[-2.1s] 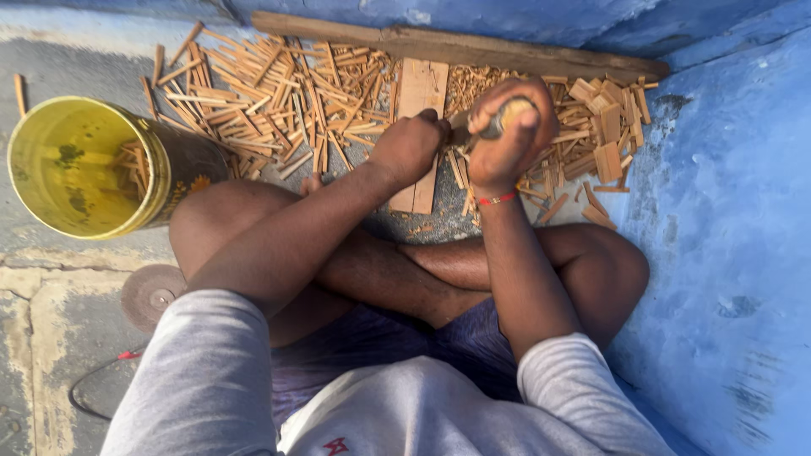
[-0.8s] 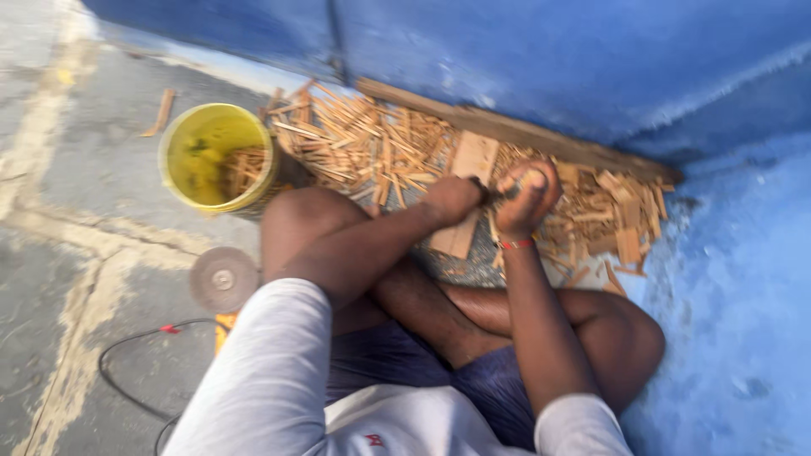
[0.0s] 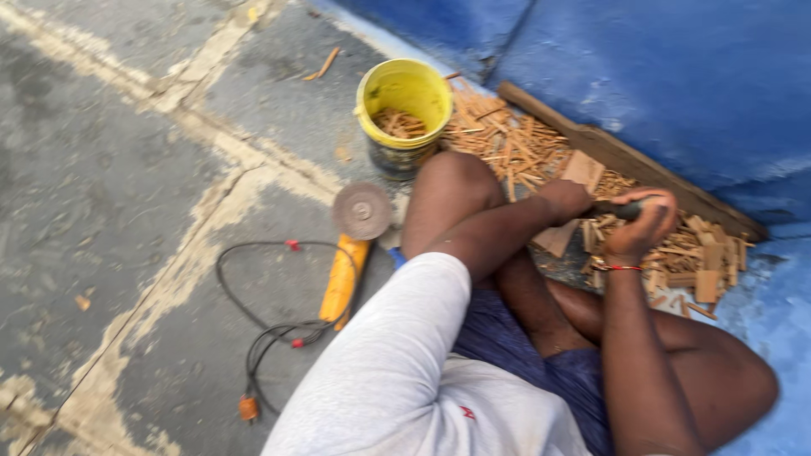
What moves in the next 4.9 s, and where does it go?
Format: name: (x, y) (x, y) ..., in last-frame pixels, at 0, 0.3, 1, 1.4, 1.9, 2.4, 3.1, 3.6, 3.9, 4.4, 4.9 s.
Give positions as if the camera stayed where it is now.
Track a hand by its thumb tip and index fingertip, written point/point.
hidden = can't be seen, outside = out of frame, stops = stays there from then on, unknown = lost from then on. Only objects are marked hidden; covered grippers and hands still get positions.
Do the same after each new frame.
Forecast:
wide chisel with dark handle: (611, 209) (608, 216) (627, 215) (624, 215) (641, 213) (653, 207) (663, 207) (653, 209) (636, 206) (646, 215) (669, 208)
left hand: (578, 211)/(576, 212) (600, 224)/(581, 222) (593, 226)/(594, 228) (579, 228)/(590, 227) (582, 227)/(585, 224) (584, 217)/(583, 216) (583, 221)/(586, 218) (583, 223)/(585, 219) (583, 224)/(581, 217) (578, 226)/(579, 222) (577, 229)/(577, 227)
right hand: (667, 202)/(639, 199) (651, 204)/(633, 203) (653, 207)/(649, 202) (672, 198)/(645, 209) (688, 199)/(653, 204) (688, 198)/(646, 202) (709, 211)/(659, 210) (694, 202)/(645, 200) (670, 201)/(629, 205) (692, 207)/(649, 209) (716, 201)/(667, 205)

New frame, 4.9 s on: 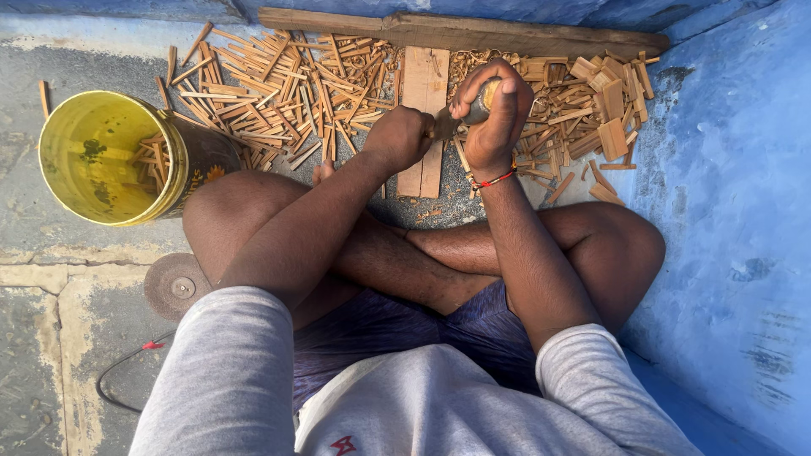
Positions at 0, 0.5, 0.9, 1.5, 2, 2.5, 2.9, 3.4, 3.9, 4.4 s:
wide chisel with dark handle: (469, 111) (475, 111) (473, 111) (474, 122) (477, 122) (483, 116) (564, 109) (565, 99) (428, 133) (441, 121)
left hand: (428, 139)/(428, 134) (429, 140)/(431, 135) (432, 141)/(431, 135) (429, 134)/(432, 132) (428, 140)/(429, 137) (431, 142)/(422, 138) (439, 138)/(439, 119) (435, 126)/(449, 113) (376, 66)/(383, 69) (435, 93)/(442, 96)
right hand: (512, 83)/(473, 99) (520, 82)/(477, 99) (510, 82)/(470, 100) (544, 114)/(490, 112) (532, 117)/(483, 115) (535, 95)/(494, 100) (660, 97)/(592, 93) (633, 82)/(582, 86) (376, 197)/(379, 185) (412, 223)/(408, 209)

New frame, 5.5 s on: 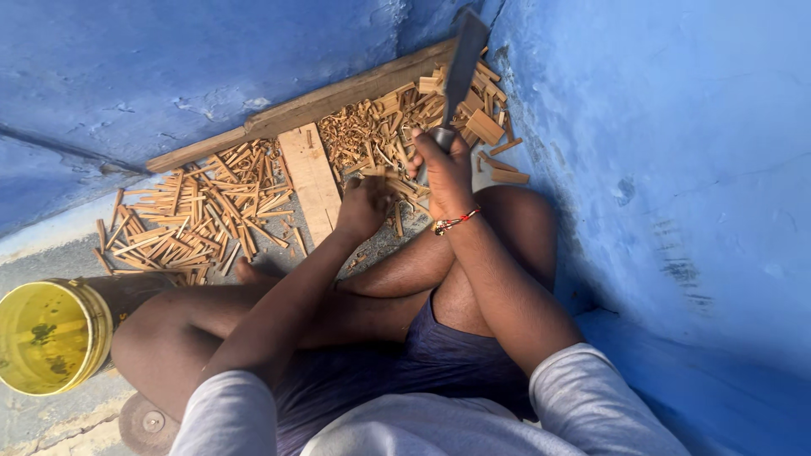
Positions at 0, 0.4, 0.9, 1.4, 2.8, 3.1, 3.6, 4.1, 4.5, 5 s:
wide chisel with dark handle: (455, 91) (443, 80) (441, 97) (420, 117) (283, 133) (288, 143) (243, 143) (258, 163) (251, 157) (251, 153)
small wood piece: hidden hidden hidden hidden (269, 156) (284, 167) (308, 186) (311, 189) stops
left hand: (389, 200)/(388, 188) (433, 158)/(433, 146) (411, 161)/(408, 152) (415, 155)/(405, 149) (289, 158)/(284, 152) (298, 171)/(289, 163) (310, 195)/(316, 187) stops
right hand: (415, 133)/(425, 143) (401, 122)/(416, 129) (407, 112)/(436, 110) (394, 121)/(410, 120) (253, 88)/(269, 82) (265, 103)/(290, 105) (250, 99)/(254, 117) (241, 125)/(264, 142) (260, 129)/(257, 147) (258, 125)/(257, 142)

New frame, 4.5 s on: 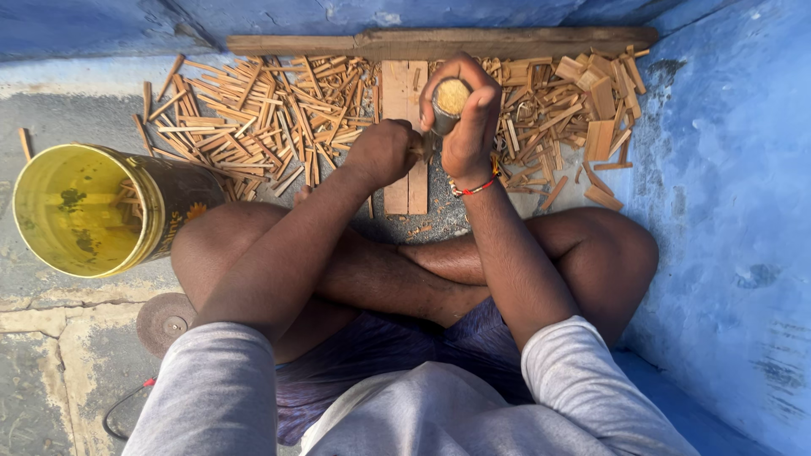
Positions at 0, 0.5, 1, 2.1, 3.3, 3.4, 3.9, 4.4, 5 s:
wide chisel with dark handle: (441, 119) (439, 113) (449, 125) (423, 114) (447, 116) (418, 113) (418, 108) (427, 118) (452, 123)
small wood piece: (417, 148) (417, 149) (426, 135) (410, 134) (419, 115) (413, 123) (412, 125) (413, 128) (421, 121)
left hand: (416, 157)/(415, 153) (415, 157)/(419, 150) (419, 145)/(419, 140) (408, 143)/(414, 141) (406, 135)/(410, 131) (408, 134)/(409, 132) (408, 134)/(413, 131) (406, 140)/(411, 138) (409, 142)/(410, 135)
right hand: (492, 102)/(435, 103) (489, 94)/(435, 96) (463, 127)/(456, 114) (465, 77)/(450, 79) (482, 99)/(461, 91) (449, 91)/(438, 87) (444, 86)/(433, 86) (471, 88)/(449, 81) (483, 110)/(462, 101)

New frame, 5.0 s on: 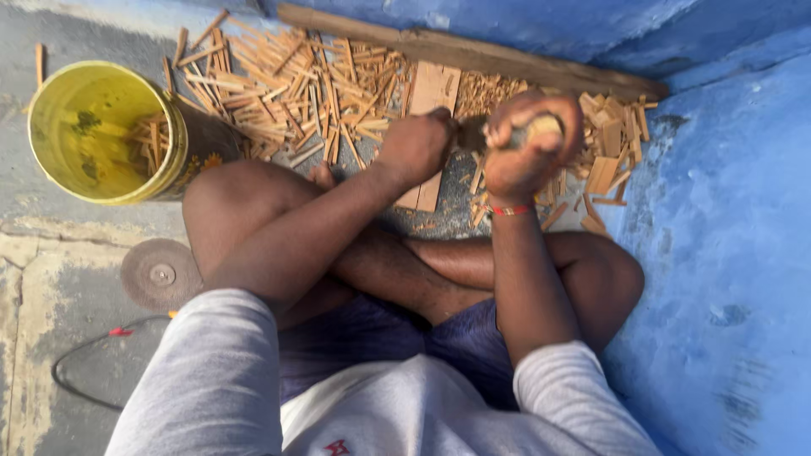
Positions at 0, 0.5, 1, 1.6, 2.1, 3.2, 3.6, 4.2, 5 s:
wide chisel with dark handle: (504, 133) (520, 131) (536, 129) (526, 133) (497, 122) (491, 114) (500, 124) (532, 130) (497, 124)
small wood piece: (454, 129) (456, 140) (459, 152) (447, 148) (445, 151) (447, 149) (449, 139) (438, 144) (446, 155)
left hand: (439, 147)/(440, 140) (441, 145)/(440, 145) (458, 159)/(468, 155) (440, 153)/(446, 151) (443, 160)/(443, 157) (442, 151)/(443, 152) (436, 145)/(449, 141) (433, 145)/(434, 144) (444, 163)/(444, 158)
right hand: (541, 126)/(515, 115) (568, 111)/(544, 111) (594, 105)/(564, 110) (577, 103)/(549, 112) (536, 109)/(497, 102) (522, 98)/(490, 101) (554, 116)/(514, 108) (601, 119)/(558, 110) (548, 102)/(512, 105)

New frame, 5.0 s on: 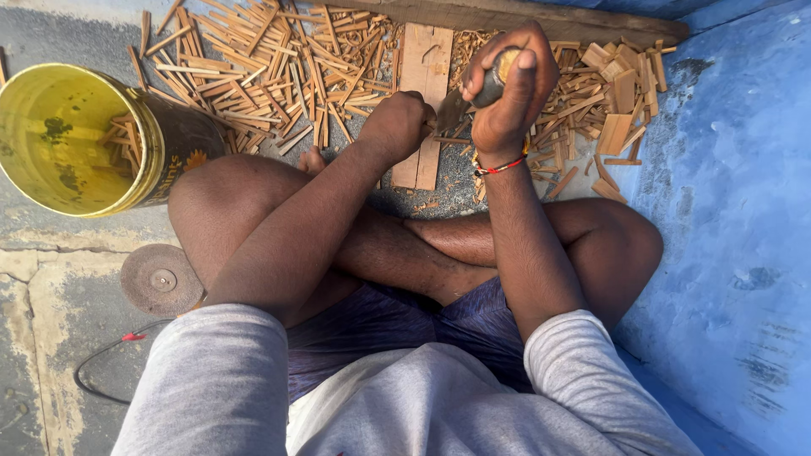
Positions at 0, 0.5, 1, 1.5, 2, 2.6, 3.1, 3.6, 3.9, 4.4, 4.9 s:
wide chisel with dark handle: (476, 89) (463, 85) (452, 83) (441, 79) (451, 79) (479, 77) (458, 61) (473, 78) (459, 77) (471, 90) (475, 85)
small wood piece: (431, 123) (426, 120) (425, 115) (430, 107) (430, 107) (438, 90) (425, 93) (431, 95) hidden hidden hidden
left hand: (429, 132)/(429, 126) (427, 131)/(428, 121) (431, 128)/(423, 121) (431, 117)/(429, 108) (422, 108)/(419, 101) (423, 109)/(426, 108) (416, 109)/(420, 109) (420, 105)/(422, 95) (422, 106)/(424, 94) (428, 113)/(427, 96) (430, 97)/(428, 88)
right hand: (531, 58)/(492, 64) (508, 53)/(472, 59) (491, 49)/(461, 57) (484, 38)/(458, 46) (501, 54)/(466, 47) (537, 64)/(493, 50) (522, 37)/(482, 30) (541, 55)/(504, 36) (522, 43)/(485, 31) (547, 62)/(506, 48) (537, 56)/(500, 38)

